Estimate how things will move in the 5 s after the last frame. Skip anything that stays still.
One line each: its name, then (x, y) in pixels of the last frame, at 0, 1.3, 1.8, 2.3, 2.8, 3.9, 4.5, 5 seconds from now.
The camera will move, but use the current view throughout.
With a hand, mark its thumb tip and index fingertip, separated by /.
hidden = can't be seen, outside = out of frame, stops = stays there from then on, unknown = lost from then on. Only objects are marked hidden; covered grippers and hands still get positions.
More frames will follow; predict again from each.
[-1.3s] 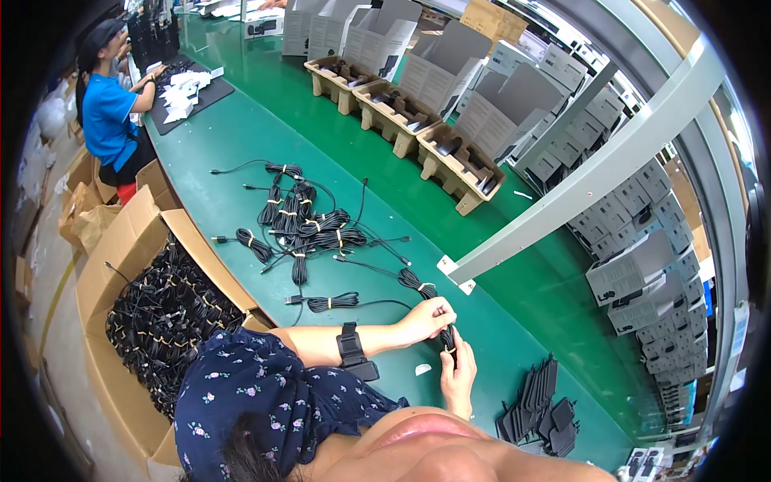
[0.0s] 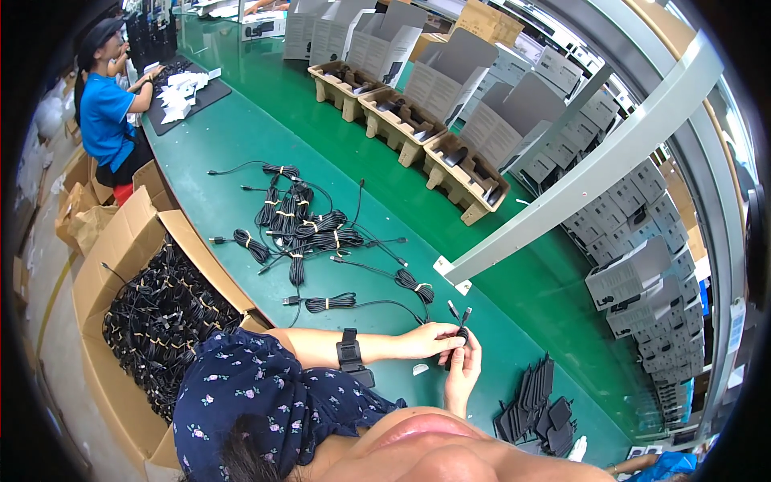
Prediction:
coiled black USB cable: (463, 335) (460, 336) (459, 333) (438, 272) (399, 248) (402, 266) (408, 271) (417, 267)
flat black square plate: (559, 412) (559, 412) (559, 412) (559, 412) (562, 410) (553, 261) (509, 203) (513, 201)
left hand: (464, 340)/(464, 345) (461, 333)/(457, 334) (458, 348)/(458, 345) (438, 287)/(436, 293) (398, 259)/(399, 261) (406, 276)/(406, 275) (410, 281)/(410, 277) (416, 279)/(421, 270)
right hand: (460, 346)/(467, 330) (468, 346)/(465, 327) (457, 345)/(466, 337) (478, 359)/(494, 348) (545, 370)/(557, 380) (580, 241)/(579, 237) (514, 198)/(519, 186) (456, 272)/(460, 251)

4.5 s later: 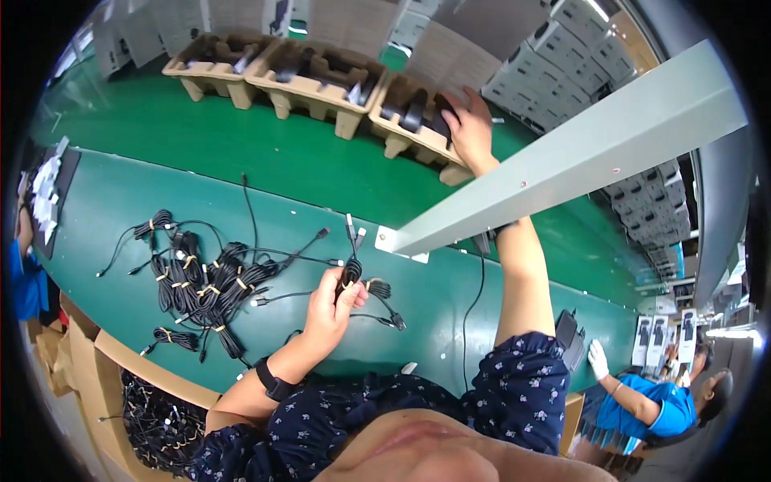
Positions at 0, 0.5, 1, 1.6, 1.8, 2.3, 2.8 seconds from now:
coiled black USB cable: (351, 272) (359, 262) (359, 264) (526, 249) (536, 188) (479, 142) (435, 113)
flat black square plate: (447, 116) (463, 134) (463, 134) (463, 134) (463, 134) hidden hidden
left hand: (357, 285)/(356, 277) (365, 279)/(365, 264) (367, 267)/(387, 266) (362, 267)/(375, 255) (365, 270)/(375, 260) (358, 276)/(366, 266) (357, 276)/(364, 269)
right hand: (453, 109)/(455, 92) (413, 278)/(410, 254) (374, 283)/(373, 256) (527, 260)/(534, 238) (536, 191)/(533, 182) (434, 100)/(449, 101) (427, 102)/(437, 100)

